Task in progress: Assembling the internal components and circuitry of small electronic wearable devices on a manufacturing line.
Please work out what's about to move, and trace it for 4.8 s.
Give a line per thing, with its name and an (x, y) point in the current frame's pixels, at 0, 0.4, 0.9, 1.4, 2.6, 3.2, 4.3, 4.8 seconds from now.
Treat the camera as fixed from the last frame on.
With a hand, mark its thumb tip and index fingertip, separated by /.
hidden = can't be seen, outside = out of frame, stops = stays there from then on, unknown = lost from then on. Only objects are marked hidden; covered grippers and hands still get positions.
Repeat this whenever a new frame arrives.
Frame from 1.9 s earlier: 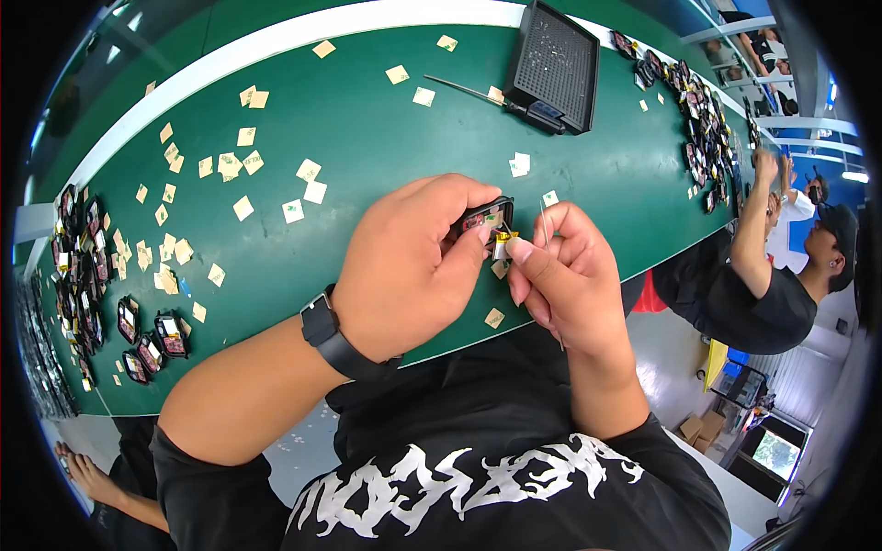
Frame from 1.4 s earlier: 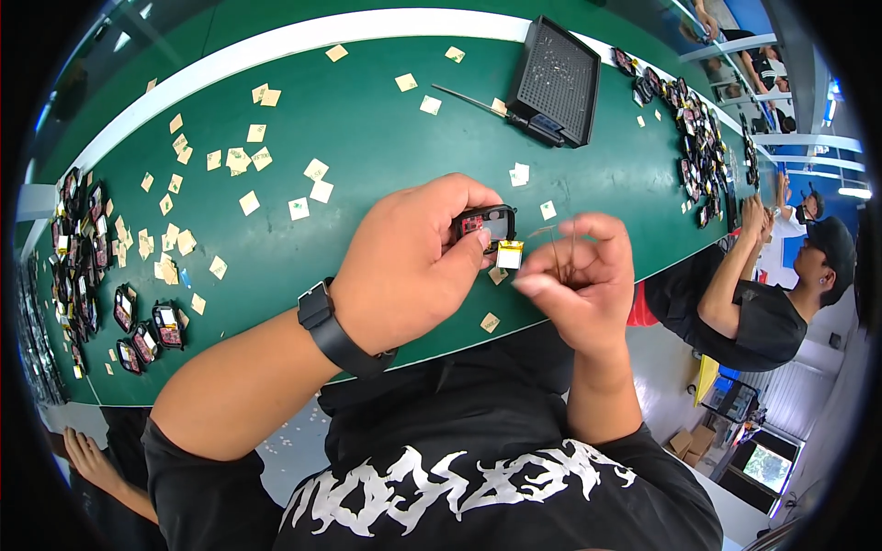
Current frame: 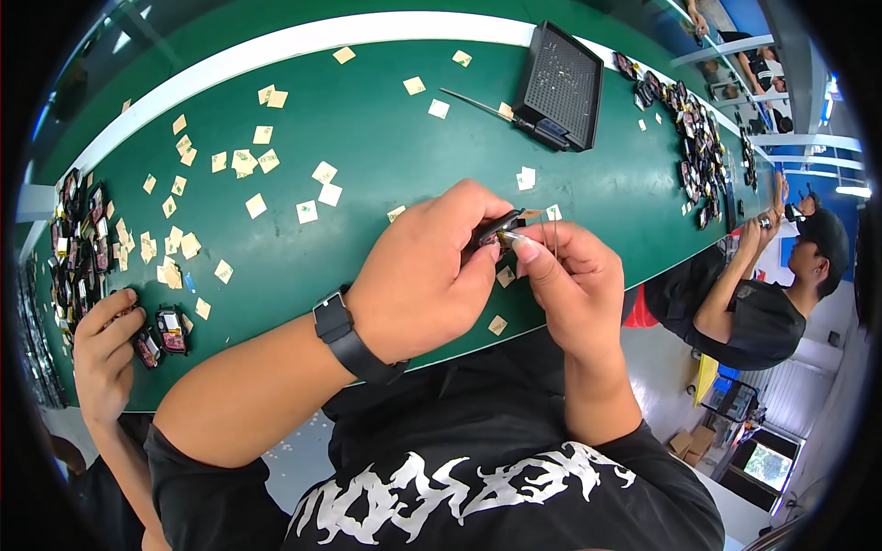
black smartwatch case with red circuit board: (496, 230) (495, 226) (481, 223) (481, 245) (249, 320) (130, 326) (141, 343) (141, 343)
metal tweezers: (553, 245) (550, 239) (552, 213) (561, 247) hidden hidden hidden hidden
left hand: (481, 250)/(496, 218) (477, 250)/(498, 211) (487, 257)/(506, 204) (495, 267)/(511, 221) (241, 332)/(244, 294) (122, 327)/(120, 319) unknown
right hand: (521, 247)/(513, 240) (511, 235)/(514, 230) (506, 222)/(515, 211) (519, 247)/(518, 248) (644, 227)/(643, 227) (822, 392)/(798, 389) (626, 86)/(644, 100) (624, 87)/(638, 93)

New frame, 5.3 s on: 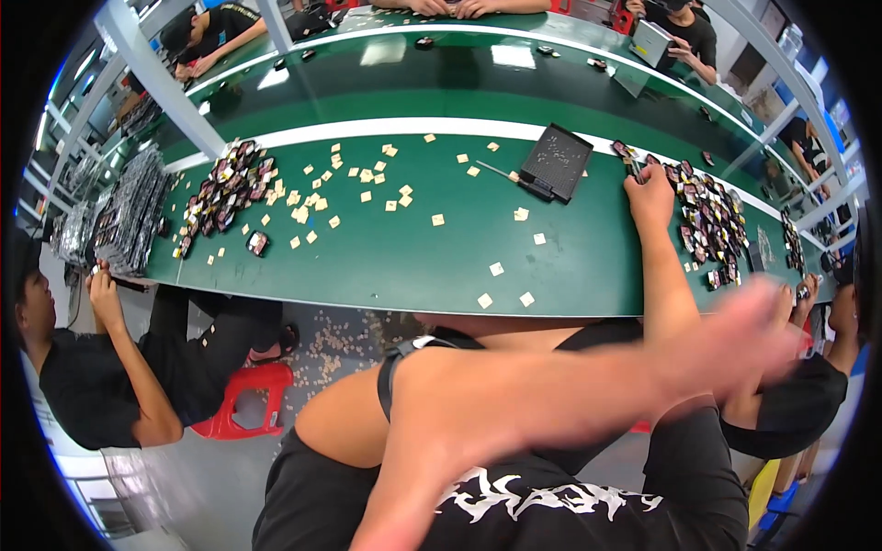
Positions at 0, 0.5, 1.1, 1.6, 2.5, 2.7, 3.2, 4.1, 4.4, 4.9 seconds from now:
black smartwatch case with red circuit board: (635, 171) (645, 176) (538, 228) (458, 211) (465, 213) (458, 207) (463, 214) (465, 221) (465, 223) (472, 226)
metal tweezers: hidden hidden hidden (508, 254) (491, 230) (495, 232) (502, 238) (514, 229) (514, 227) (507, 233)
left hand: (342, 512)/(742, 333) (468, 367)/(497, 284) (512, 247)/(523, 209) (455, 211)/(459, 210) (460, 216)/(466, 211) (455, 209)/(462, 207) (453, 221)/(472, 201) (461, 225)/(477, 212) (461, 226)/(477, 216) (458, 237)/(478, 213)
right hand: (631, 179)/(644, 182) (637, 178)/(645, 183) (550, 219)/(561, 213) (507, 235)/(494, 240) (478, 227)/(485, 237) (483, 227)/(493, 233) (477, 247)/(486, 229) (483, 234)/(488, 228) (481, 237)/(488, 235) (482, 232)/(483, 236)

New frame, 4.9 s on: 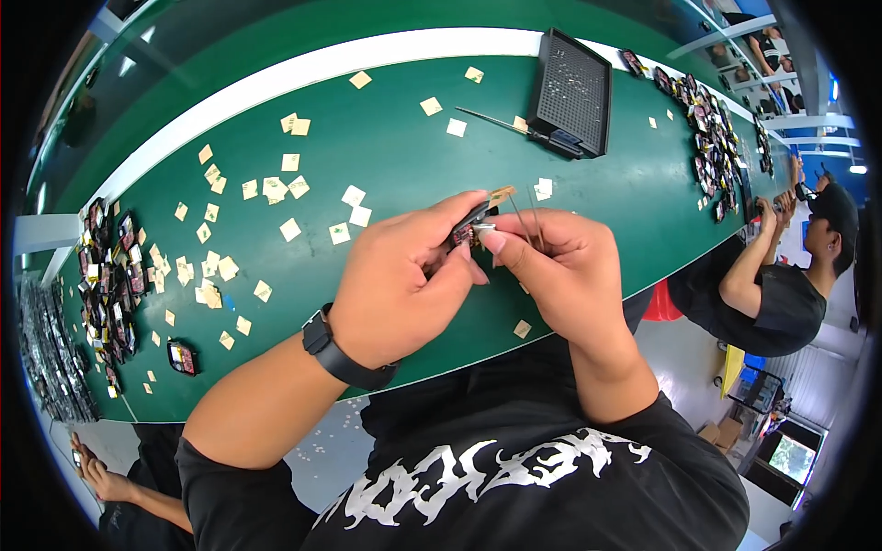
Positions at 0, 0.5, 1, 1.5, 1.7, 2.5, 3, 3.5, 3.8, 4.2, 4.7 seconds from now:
black smartwatch case with red circuit board: (471, 226) (469, 218) (467, 217) (464, 218) (458, 214) (462, 224) (472, 235) (460, 221) (453, 209) (465, 219) (473, 227)
black smartwatch case with red circuit board: (633, 63) (633, 63) (633, 63) (633, 63) (633, 63) (633, 63) (631, 60) (672, 101) (515, 281) (508, 276) (508, 276)
metal tweezers: (532, 230) (533, 220) (540, 206) (533, 189) (561, 184) hidden hidden hidden hidden (559, 282) (514, 250)
left hand: (459, 253)/(473, 197) (461, 248)/(474, 191) (461, 249)/(474, 193) (467, 242)/(480, 195) (461, 230)/(472, 187) (450, 236)/(470, 192) (436, 264)/(480, 201) (442, 226)/(470, 188) (432, 204)/(461, 175) (438, 208)/(471, 184) (447, 216)/(483, 195)
right hand: (493, 236)/(490, 235) (492, 223)/(483, 220) (483, 217)/(487, 221) (480, 216)/(493, 207) (559, 179)/(535, 204) (647, 83)/(665, 102) (624, 61)/(637, 56) (654, 117)/(669, 105) (518, 310)/(541, 288) (551, 296)/(559, 271) (544, 264)/(542, 239)

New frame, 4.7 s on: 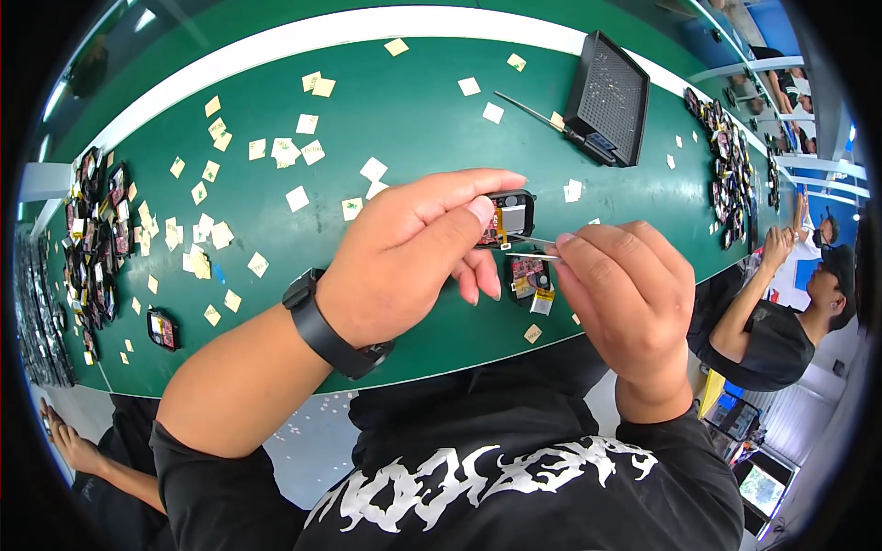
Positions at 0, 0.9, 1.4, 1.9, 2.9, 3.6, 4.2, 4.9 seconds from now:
black smartwatch case with red circuit board: (502, 219) (512, 229) (508, 222) (511, 219) (531, 243) (160, 250) (146, 255) (146, 255)
black smartwatch case with red circuit board: (529, 275) (529, 275) (529, 275) (529, 275) (553, 288) (557, 275) (512, 297) (471, 262)
metal tweezers: (540, 249) (530, 262) (556, 253) (598, 310) hidden hidden hidden (529, 305)
left hand: (477, 203)/(514, 187) (488, 211)/(521, 194) (496, 234)/(526, 195) (502, 236)/(529, 195) (517, 249)/(547, 221) (157, 262)/(149, 234) (479, 330)/(491, 267) (478, 279)/(477, 261)
right hand: (568, 268)/(573, 241) (561, 271)/(557, 247) (584, 266)/(586, 246) (557, 316)/(586, 261) (532, 301)/(563, 240) (542, 283)/(568, 242) (483, 307)/(536, 248) (511, 299)/(518, 284)

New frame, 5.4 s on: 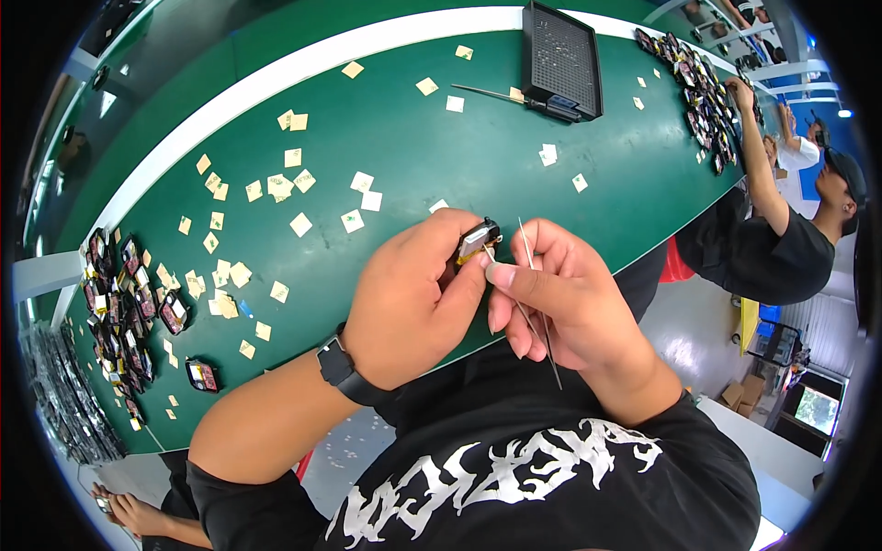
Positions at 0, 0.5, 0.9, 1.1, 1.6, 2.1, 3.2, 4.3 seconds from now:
black smartwatch case with red circuit board: (475, 245) (477, 252) (476, 265) (475, 258) (478, 259) (484, 264) (481, 277) (458, 249)
metal tweezers: (540, 303) (542, 272) (546, 277) (548, 279) (553, 285) hidden (550, 251) (527, 260)
left hand: (476, 262)/(476, 242) (479, 272)/(479, 257) (481, 285)/(491, 271) (484, 281)/(498, 268) (480, 279)/(495, 263) (479, 282)/(494, 269) (485, 300)/(496, 263) (464, 273)/(466, 216)
right hand: (498, 261)/(518, 265) (503, 280)/(536, 276) (514, 270)/(524, 203) (504, 255)/(508, 228) (529, 285)/(512, 260) (521, 280)/(518, 262) (490, 278)/(506, 258) (479, 231)/(492, 248)

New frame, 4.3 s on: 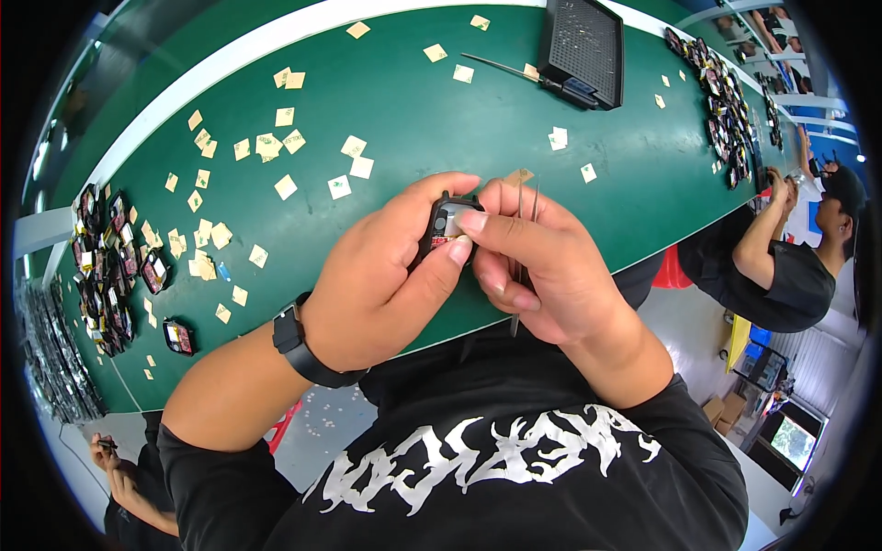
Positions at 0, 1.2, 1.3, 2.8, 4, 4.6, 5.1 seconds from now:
black smartwatch case with red circuit board: (449, 227) (464, 263) (464, 262) (438, 223) (441, 249) (448, 261) (442, 256)
metal tweezers: (522, 248) hidden hidden (485, 245) (470, 278) (483, 296) (511, 300)
left hand: (453, 254)/(463, 192) (451, 286)/(486, 209) (447, 285)/(486, 208) (440, 232)/(440, 211) (423, 277)/(474, 218) (428, 292)/(491, 223) (437, 288)/(488, 219)
right hand: (473, 210)/(487, 230) (500, 255)/(509, 230) (502, 254)/(509, 227) (484, 266)/(501, 261) (500, 256)/(478, 243) (503, 271)/(486, 248) (490, 297)/(465, 261)

